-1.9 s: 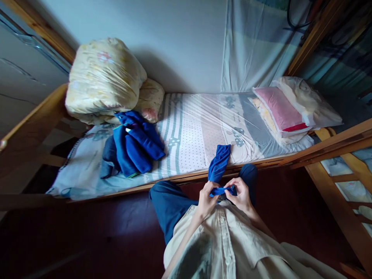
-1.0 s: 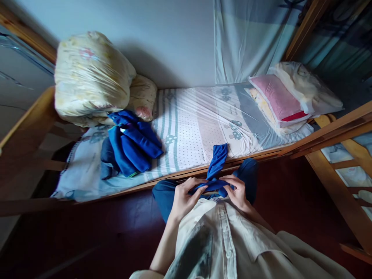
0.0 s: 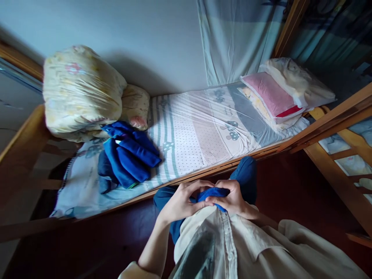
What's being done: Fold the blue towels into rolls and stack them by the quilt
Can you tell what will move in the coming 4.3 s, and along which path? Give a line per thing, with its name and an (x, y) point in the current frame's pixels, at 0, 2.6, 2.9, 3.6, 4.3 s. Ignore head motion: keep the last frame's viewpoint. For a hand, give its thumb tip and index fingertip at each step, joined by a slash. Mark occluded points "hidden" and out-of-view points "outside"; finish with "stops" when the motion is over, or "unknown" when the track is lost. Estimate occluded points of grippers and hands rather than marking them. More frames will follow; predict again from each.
blue towel: (213, 195) (181, 196) (184, 199) (191, 181) (203, 164)
left hand: (216, 203)/(217, 188) (67, 231)/(65, 227) (69, 221)/(75, 210) (94, 224)/(95, 219) (134, 161)/(136, 161)
right hand: (204, 200)/(210, 199) (249, 168)/(250, 169) (258, 164)/(257, 166) (267, 152)/(268, 155) (250, 130)/(253, 132)

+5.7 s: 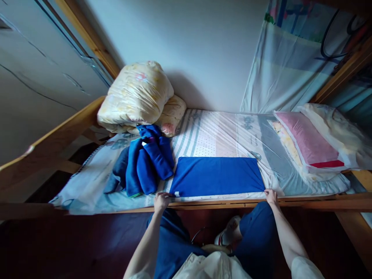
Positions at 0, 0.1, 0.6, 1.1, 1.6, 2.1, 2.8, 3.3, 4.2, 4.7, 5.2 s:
blue towel: (217, 176) (218, 175) (208, 171) stops
right hand: (266, 192)/(263, 192) (266, 195)/(262, 193) (232, 188)/(232, 181) (208, 182)/(208, 174) (247, 176)/(250, 170) (250, 170)/(253, 166) (212, 179)/(216, 172) stops

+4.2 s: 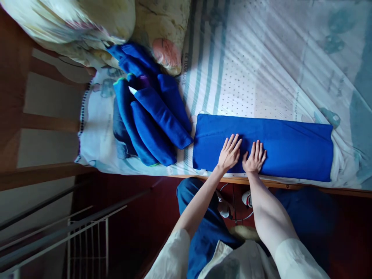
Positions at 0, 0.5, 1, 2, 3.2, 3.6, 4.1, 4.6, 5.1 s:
blue towel: (259, 147) (259, 147) (259, 147) (259, 147) (259, 147) (259, 147) (259, 147) (259, 147) (292, 164)
left hand: (235, 149)/(239, 138) (201, 124)/(201, 114) (231, 146)/(228, 133) (233, 147)/(229, 132) (233, 146)/(228, 133) (234, 146)/(228, 133) (231, 146)/(227, 133) (259, 129)/(260, 123) (263, 122)/(261, 123)
right hand: (247, 153)/(253, 141) (247, 153)/(254, 141) (246, 153)/(253, 141) (276, 138)/(276, 128) (270, 170)/(266, 173) (257, 168)/(259, 173) (253, 165)/(256, 169) (252, 164)/(254, 169) (252, 165)/(253, 171)

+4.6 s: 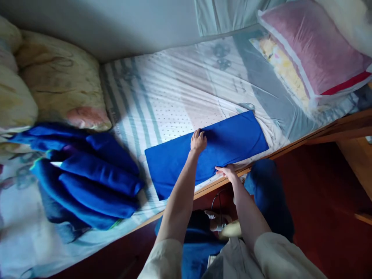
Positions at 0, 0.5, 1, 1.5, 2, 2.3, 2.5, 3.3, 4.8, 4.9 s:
blue towel: (209, 152) (208, 151) (203, 157) (211, 183) (213, 227) (224, 230) (228, 227) (191, 142) (206, 151) (206, 151)
left hand: (204, 137)/(204, 132) (204, 130)/(204, 131) (188, 135)/(188, 135) (102, 183)/(119, 168) unknown
right hand: (213, 166)/(217, 169) (214, 167)/(217, 171) (215, 177)/(222, 183) (270, 197)/(263, 186) outside/(322, 160) (308, 231)/(290, 198) (298, 219)/(285, 195) (240, 142)/(238, 141) (227, 146)/(224, 146) (226, 144)/(223, 143)

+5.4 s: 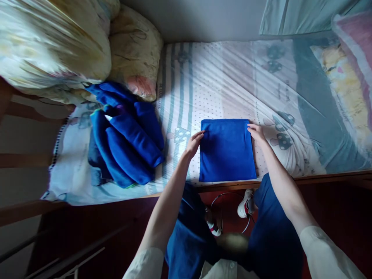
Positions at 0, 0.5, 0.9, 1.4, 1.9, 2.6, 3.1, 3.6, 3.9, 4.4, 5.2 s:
blue towel: (227, 149) (226, 149) (226, 147) (226, 147) (226, 147) (226, 147) (226, 149) (226, 155) stops
left hand: (203, 133)/(205, 132) (201, 122)/(202, 121) (217, 130)/(213, 121) (221, 137)/(216, 127) (219, 159)/(214, 148) (204, 174)/(204, 169) (202, 173)/(202, 172) (199, 182)/(200, 181) (199, 184)/(202, 179) (202, 177)/(202, 175) (201, 170)/(202, 170)
right hand: (247, 128)/(245, 125) (247, 123)/(245, 120) (232, 131)/(234, 121) (228, 138)/(232, 125) (224, 153)/(225, 141) (257, 167)/(258, 164) (253, 167)/(254, 167) (259, 168)/(259, 167) (256, 177)/(253, 174) (254, 175)/(254, 172) (252, 166)/(252, 167)

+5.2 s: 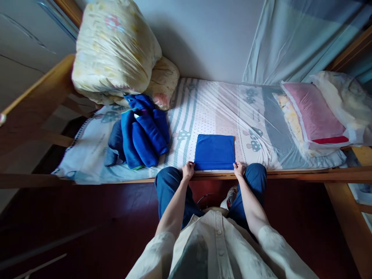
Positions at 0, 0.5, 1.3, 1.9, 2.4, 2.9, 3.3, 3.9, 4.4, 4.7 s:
left hand: (194, 163)/(194, 163) (194, 162)/(194, 163) (200, 169)/(205, 161) (194, 174)/(201, 170) (194, 167)/(196, 164) (195, 164)/(194, 164) (194, 164)/(194, 164) (198, 169)/(199, 163) stops
right hand: (233, 163)/(233, 164) (233, 162)/(232, 163) (228, 170)/(225, 163) (232, 172)/(228, 168) (232, 165)/(231, 162) (232, 162)/(231, 163) (232, 163)/(231, 163) (230, 164)/(228, 160) (230, 169)/(225, 162) (232, 167)/(227, 163)

